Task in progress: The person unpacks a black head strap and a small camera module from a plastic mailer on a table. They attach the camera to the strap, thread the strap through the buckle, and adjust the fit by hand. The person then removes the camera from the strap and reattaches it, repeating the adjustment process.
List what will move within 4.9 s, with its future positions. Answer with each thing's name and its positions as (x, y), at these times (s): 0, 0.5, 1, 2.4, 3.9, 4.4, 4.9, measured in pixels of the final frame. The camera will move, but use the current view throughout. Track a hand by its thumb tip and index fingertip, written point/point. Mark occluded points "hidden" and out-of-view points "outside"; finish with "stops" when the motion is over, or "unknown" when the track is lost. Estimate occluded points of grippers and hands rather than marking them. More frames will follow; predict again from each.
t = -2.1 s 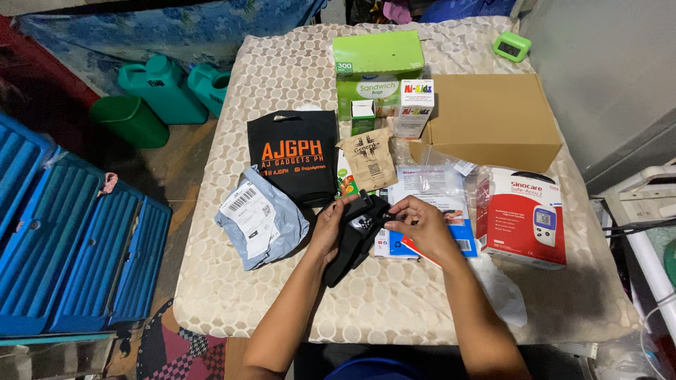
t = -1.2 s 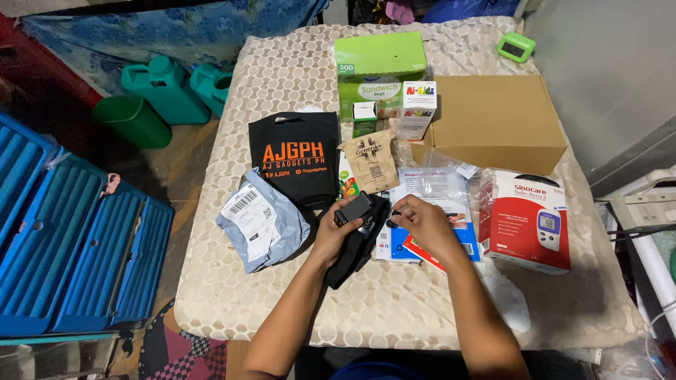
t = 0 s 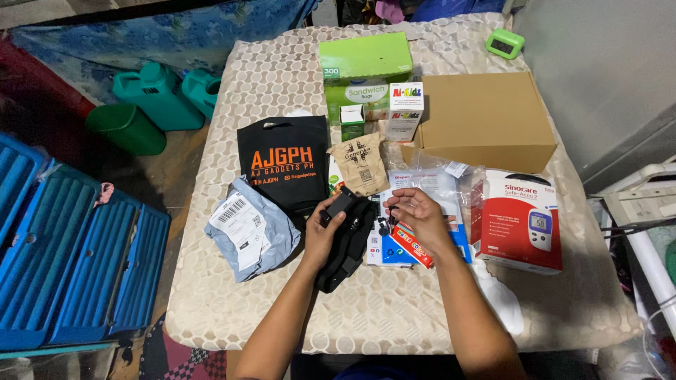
small black camera module (clamp mount): (339, 206) (337, 206) (344, 208) (333, 200) (347, 212) (355, 214) (358, 216)
left hand: (343, 214)/(339, 198) (339, 210)/(340, 198) (346, 214)/(348, 200) (333, 211)/(329, 194) (354, 237)/(344, 196) (358, 238)/(352, 203) (354, 237)/(353, 209)
right hand: (394, 211)/(394, 195) (393, 213)/(394, 197) (381, 220)/(381, 205) (356, 247)/(362, 242) (370, 237)/(366, 208) (374, 228)/(376, 207) (377, 226)/(378, 209)

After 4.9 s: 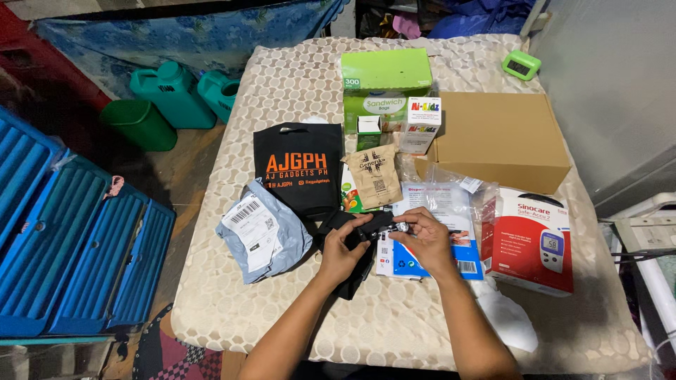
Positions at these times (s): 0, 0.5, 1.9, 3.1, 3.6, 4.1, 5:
left hand: (368, 245)/(370, 217) (368, 250)/(373, 214) (359, 241)/(354, 198) (352, 223)/(346, 199) (359, 232)/(351, 201) (367, 241)/(361, 208) (371, 241)/(354, 199)
right hand: (392, 236)/(394, 218) (399, 227)/(401, 215) (384, 244)/(384, 222) (387, 235)/(383, 224) (388, 231)/(387, 226) (398, 221)/(397, 225) (393, 232)/(391, 215)

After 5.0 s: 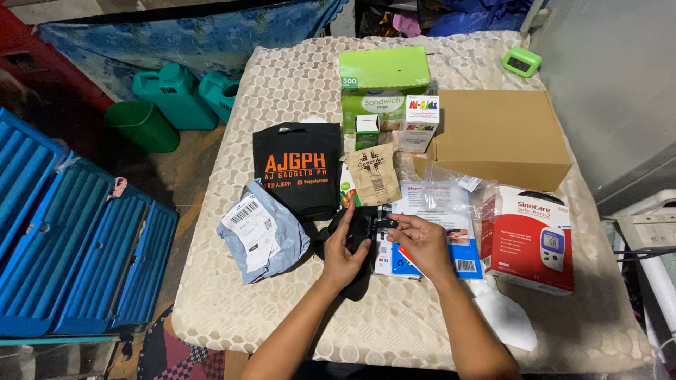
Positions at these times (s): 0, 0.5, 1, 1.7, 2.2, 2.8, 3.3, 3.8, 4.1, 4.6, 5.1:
black head strap: (358, 243) (359, 240) (358, 243) (358, 245) (327, 232) (336, 206) (322, 191) (288, 202) (281, 184) (269, 202) (297, 235)
gray plastic mailer: (262, 233) (262, 233) (262, 233) (262, 233) (262, 233) (262, 233) (262, 233) (260, 252) (299, 231) (355, 227) (337, 263)
left hand: (369, 242)/(352, 199) (366, 240)/(357, 202) (370, 242)/(354, 199) (369, 246)/(352, 201) (316, 219)/(317, 198) (296, 183)/(312, 166) (252, 164)/(270, 141) (234, 168)/(253, 147) (210, 159)/(231, 135) (214, 173)/(234, 143) (297, 220)/(294, 200)
right hand: (392, 233)/(389, 215) (385, 237)/(384, 221) (380, 239)/(382, 213) (375, 242)/(376, 220) (361, 249)/(360, 234) (339, 224)/(330, 216) (363, 214)/(352, 199) (289, 229)/(285, 213) (371, 185)/(365, 160) (353, 240)/(341, 226) (311, 306)/(312, 271)

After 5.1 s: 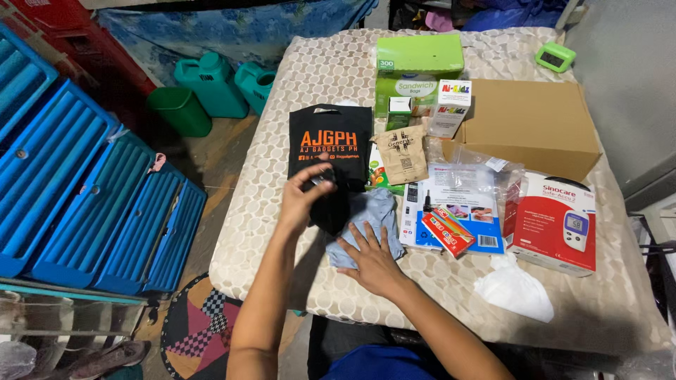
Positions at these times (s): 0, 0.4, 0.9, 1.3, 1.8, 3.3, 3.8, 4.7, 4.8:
black head strap: (330, 201) (330, 209) (304, 158) (287, 147) (281, 165) (355, 212) (354, 212) (355, 202) (353, 201)
small black camera module (clamp mount): hidden hidden (289, 222) (289, 222) (291, 222) (388, 188) (382, 190) (394, 194) (394, 192)
gray plastic mailer: (368, 224) (365, 223) (400, 194) (353, 212) (372, 256) stops
left hand: (331, 187)/(329, 168) (343, 206)/(342, 184) (313, 162)/(308, 136) (299, 140)/(293, 110) (299, 166)/(299, 145) (377, 219)/(379, 210) (378, 222)/(381, 218) (384, 234)/(390, 199) (384, 234)/(390, 194)
right hand: (338, 270)/(340, 239) (349, 262)/(346, 237) (427, 205)/(432, 192) (395, 248)/(372, 229) (325, 234)/(327, 223) (411, 189)/(399, 194) (400, 189)/(391, 199) (407, 217)/(397, 206) (409, 222)/(394, 203)

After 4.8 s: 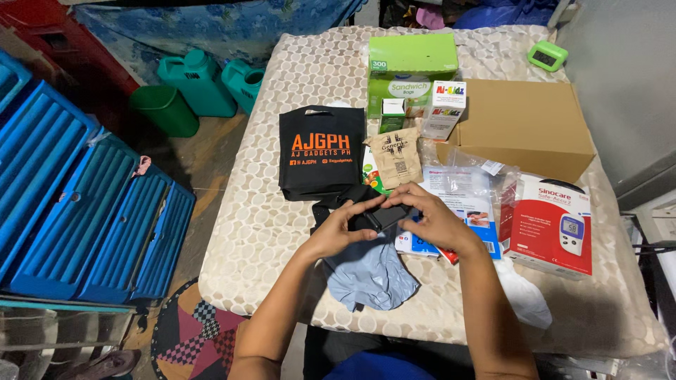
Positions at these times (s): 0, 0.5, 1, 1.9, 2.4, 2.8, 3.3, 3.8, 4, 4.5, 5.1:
black head strap: (344, 207) (348, 210) (348, 209) (364, 205) (362, 190) (327, 188) (350, 193) (359, 196) (361, 197) (362, 181) (376, 176)
small black camera module (clamp mount): (388, 215) (389, 208) (392, 206) (415, 188) (433, 155) (405, 199) (391, 227) (397, 211) (399, 204) (414, 197) (445, 185)
left hand: (377, 240)/(382, 199) (379, 237)/(368, 174) (387, 235)/(367, 171) (395, 221)/(375, 182) (335, 206)/(322, 162) (325, 169)/(324, 144) (338, 151)/(342, 133) (363, 180)/(361, 166) (359, 172)/(358, 164) (352, 146)/(355, 143) (343, 150)/(360, 135)
right hand: (401, 228)/(387, 209) (392, 226)/(392, 186) (403, 214)/(393, 196) (402, 197)/(404, 171) (429, 158)/(426, 133) (409, 191)/(398, 165) (394, 219)/(367, 188) (411, 205)/(376, 173) (415, 196)/(380, 167) (427, 191)/(400, 160) (456, 178)/(429, 149)

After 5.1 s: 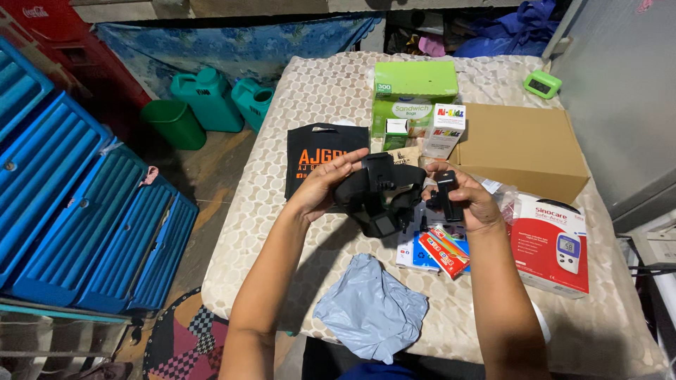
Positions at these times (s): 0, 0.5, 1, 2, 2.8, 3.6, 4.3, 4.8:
black head strap: (380, 192) (385, 200) (372, 186) (385, 191) (405, 183) (405, 190) (385, 174) (400, 175)
small black camera module (clamp mount): (448, 196) (439, 191) (436, 203) (430, 225) (465, 211) (478, 210) (464, 242) (488, 216)
left hand: (350, 166)/(365, 153) (360, 178)/(360, 170) (366, 180)/(365, 152) (372, 184)/(389, 154) (366, 173)/(385, 140) (364, 168)/(353, 155) (373, 178)/(361, 120) (363, 185)/(349, 123)
right hand: (456, 196)/(431, 168) (443, 189)/(422, 165) (441, 200)/(422, 176) (434, 224)/(413, 190) (473, 214)/(442, 166) (487, 212)/(453, 166) (471, 245)/(432, 199) (500, 219)/(460, 163)

